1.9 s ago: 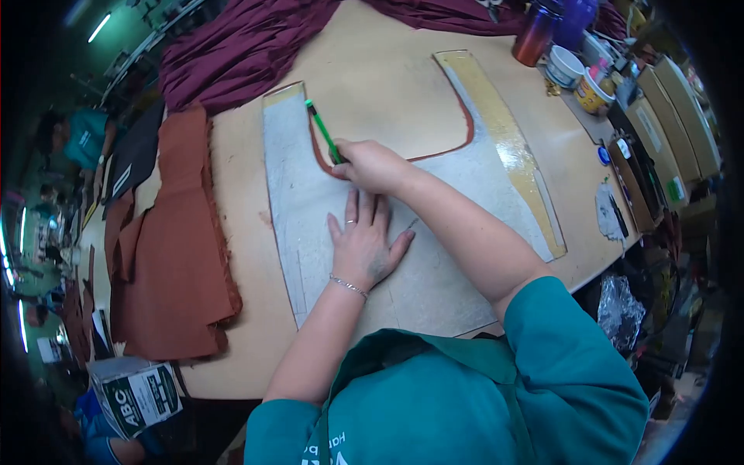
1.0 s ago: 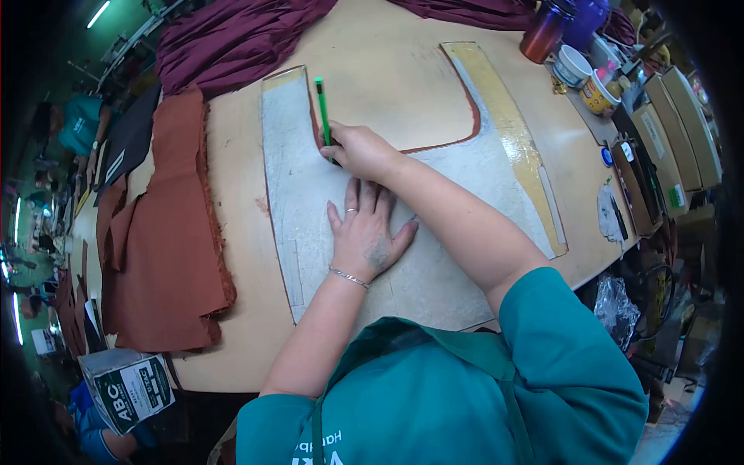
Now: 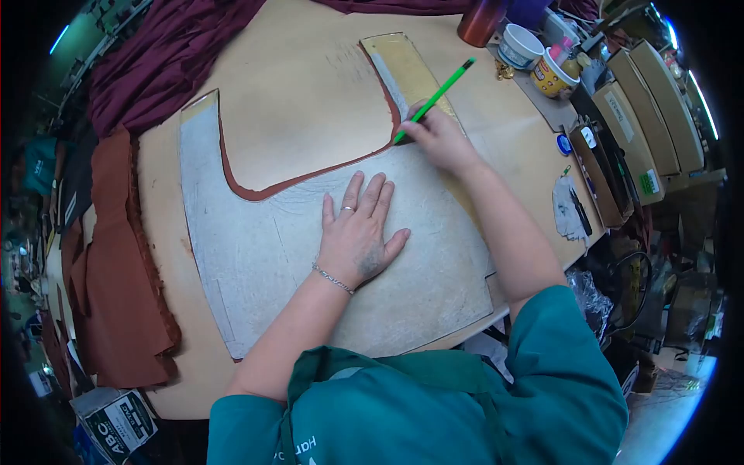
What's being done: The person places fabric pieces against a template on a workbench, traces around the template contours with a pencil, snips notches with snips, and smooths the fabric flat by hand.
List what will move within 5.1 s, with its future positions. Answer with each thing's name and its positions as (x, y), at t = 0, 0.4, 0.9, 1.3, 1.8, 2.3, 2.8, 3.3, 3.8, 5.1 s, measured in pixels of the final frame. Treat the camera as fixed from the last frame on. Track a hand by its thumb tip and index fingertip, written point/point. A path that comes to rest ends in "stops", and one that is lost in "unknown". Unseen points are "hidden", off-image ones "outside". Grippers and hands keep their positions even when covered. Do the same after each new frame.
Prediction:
green pencil: (434, 100) (334, 115) (382, 101) (323, 114) (227, 159) (226, 159) (246, 153) (376, 111) (383, 104) (464, 88)
left hand: (400, 232)/(387, 183) (400, 234)/(383, 191) (402, 233)/(384, 186) (398, 232)/(378, 188) (386, 227)/(382, 200) (321, 254)/(283, 215) (320, 255)/(284, 216) (352, 243)/(323, 199) (412, 228)/(390, 176) (421, 214)/(404, 166)
right hand: (403, 126)/(407, 120) (322, 155)/(327, 146) (368, 140)/(370, 132) (321, 157)/(325, 148) (242, 197)/(245, 184) (237, 196)/(239, 183) (252, 192)/(253, 178) (352, 147)/(355, 138) (356, 136)/(361, 130) (452, 86)/(441, 97)

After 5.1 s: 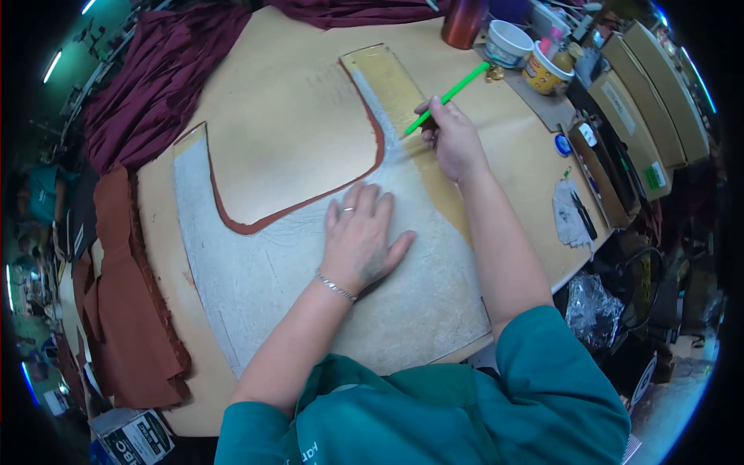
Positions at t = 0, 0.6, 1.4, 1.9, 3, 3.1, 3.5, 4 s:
green pencil: (445, 100) (380, 119) (349, 32) (398, 88) (354, 36) (382, 25) (400, 106) (399, 87)
right hand: (432, 100)/(422, 112) (357, 163)/(362, 155) (340, 49)/(341, 46) (374, 119)/(378, 115) (344, 45)/(348, 43) (355, 43)/(360, 44) (373, 145)/(379, 139) (381, 123)/(386, 115)

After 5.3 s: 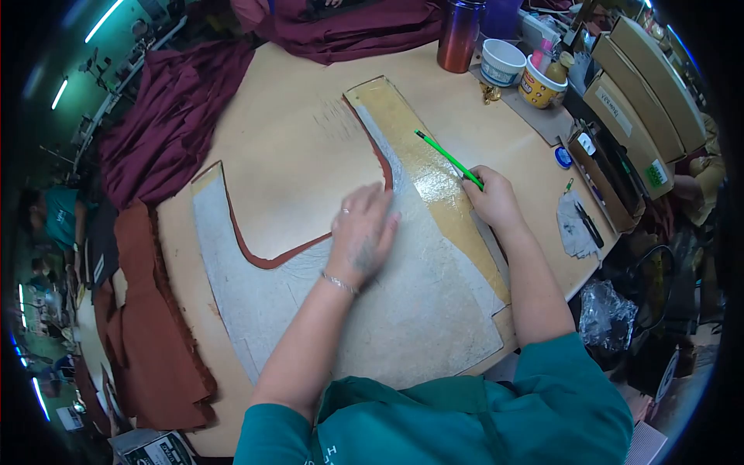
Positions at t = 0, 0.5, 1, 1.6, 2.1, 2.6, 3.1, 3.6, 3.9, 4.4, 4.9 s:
green pencil: (449, 158) (449, 159) (454, 154) (448, 158) (447, 163) (426, 76) (376, 50) (380, 45) (389, 40) (348, 55) (479, 99)
left hand: (394, 219)/(389, 193) (378, 175)/(373, 152) (376, 176)/(372, 153) (373, 178)/(369, 154) (375, 122)/(363, 103) (378, 120)/(362, 99) (381, 121)/(363, 98) stops
right hand: (466, 183)/(469, 177) (462, 187)/(466, 182) (465, 184)/(465, 179) (463, 186)/(464, 182) (463, 189)/(466, 182) (435, 111)/(438, 115) (353, 66)/(358, 66) (360, 65)/(368, 63) (369, 62)/(378, 60) (339, 76)/(347, 70) (457, 102)/(456, 109)

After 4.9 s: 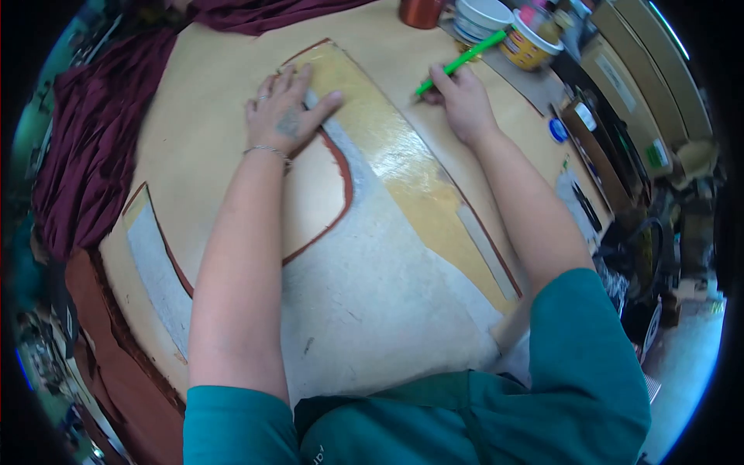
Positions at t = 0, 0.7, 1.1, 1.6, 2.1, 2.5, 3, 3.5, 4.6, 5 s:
green pencil: (463, 62) (534, 200) (470, 111) (510, 180) (524, 190) (546, 243) (561, 273) (523, 207) (575, 233) (497, 227)
grey and yellow U-shaped template: (331, 308) (331, 308) (331, 308) (331, 308) (331, 308) (331, 308) (331, 308) (331, 308) (331, 308) (329, 331)
left hand: (337, 97)/(305, 67) (481, 270)/(460, 207) (479, 269)/(458, 207) (479, 266)/(456, 204) (478, 266)/(456, 206) (479, 265)/(456, 205) (477, 266)/(455, 205) (477, 267)/(456, 205) (330, 340)/(302, 316) (224, 404)/(211, 393)
right hand: (432, 66)/(430, 75) (492, 218)/(497, 211) (443, 138)/(445, 132) (477, 201)/(480, 191) (487, 214)/(490, 204) (507, 259)/(512, 250) (518, 277)/(520, 269) (485, 224)/(491, 216) (549, 277)/(545, 272) (508, 262)/(508, 256)

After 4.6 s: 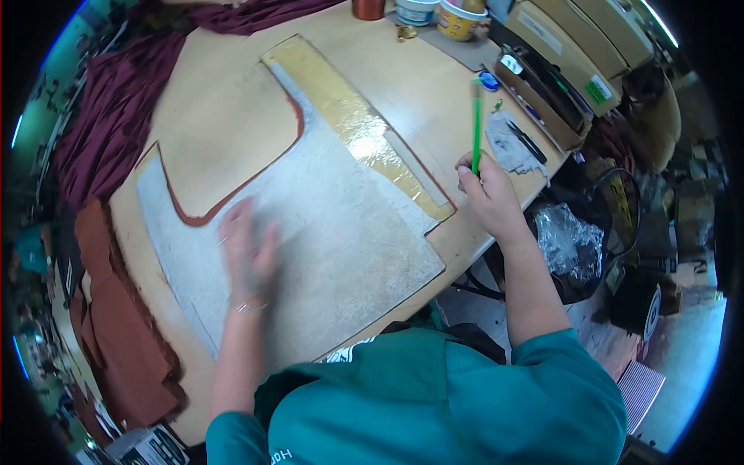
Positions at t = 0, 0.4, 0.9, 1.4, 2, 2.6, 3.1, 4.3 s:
green pencil: (478, 128) (417, 144) (388, 191) (453, 142) (462, 117) (451, 122) (432, 122) (437, 118)
grey and yellow U-shaped template: (302, 244) (285, 257) (280, 274) (308, 271) (332, 250) (357, 238) (354, 236) (380, 219)
rust-brown fabric panel: (238, 189) (238, 189) (238, 189) (238, 189) (256, 195) (209, 308) (194, 338) outside
left hand: (274, 227)/(253, 201) (191, 318)/(182, 315) (179, 331)/(175, 320) (200, 332)/(187, 318) (206, 324)/(199, 320) (178, 335)/(183, 332) (146, 365)/(136, 347) outside
right hand: (462, 169)/(462, 169) (434, 174)/(436, 172) (408, 223)/(417, 200) (448, 181)/(458, 168) (447, 156)/(465, 156) (456, 151)/(472, 142) (442, 141)/(456, 137) (444, 141)/(459, 138)

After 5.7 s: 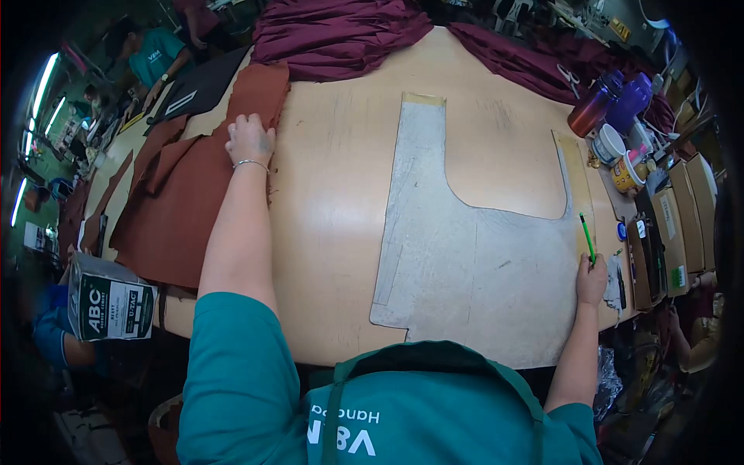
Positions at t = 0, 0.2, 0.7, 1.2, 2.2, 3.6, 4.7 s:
green pencil: (588, 238) (589, 240) (589, 241) (588, 239) (243, 136) (649, 224) (607, 281)
grey and yellow U-shaped template: (494, 277) (495, 281) (492, 279) (493, 280) (461, 274) stops
rust-brown fabric panel: (186, 203) (181, 207) (173, 199) (172, 185) (161, 217) (460, 230) (476, 221)
rust-brown fabric panel: hidden hidden hidden (247, 184) (247, 184) (210, 214) (202, 198)
left hand: (272, 129)/(259, 122) (263, 124)/(255, 128) (254, 129)/(249, 129) (246, 120)/(241, 129) (162, 134)/(163, 130) (134, 196)/(133, 204) (98, 131)/(105, 134)
right hand: (586, 255)/(591, 261) (585, 255)/(590, 261) (586, 255)/(590, 262) (586, 255)/(590, 262) (235, 203)/(253, 180) (623, 239)/(624, 225) (587, 294)/(595, 274)

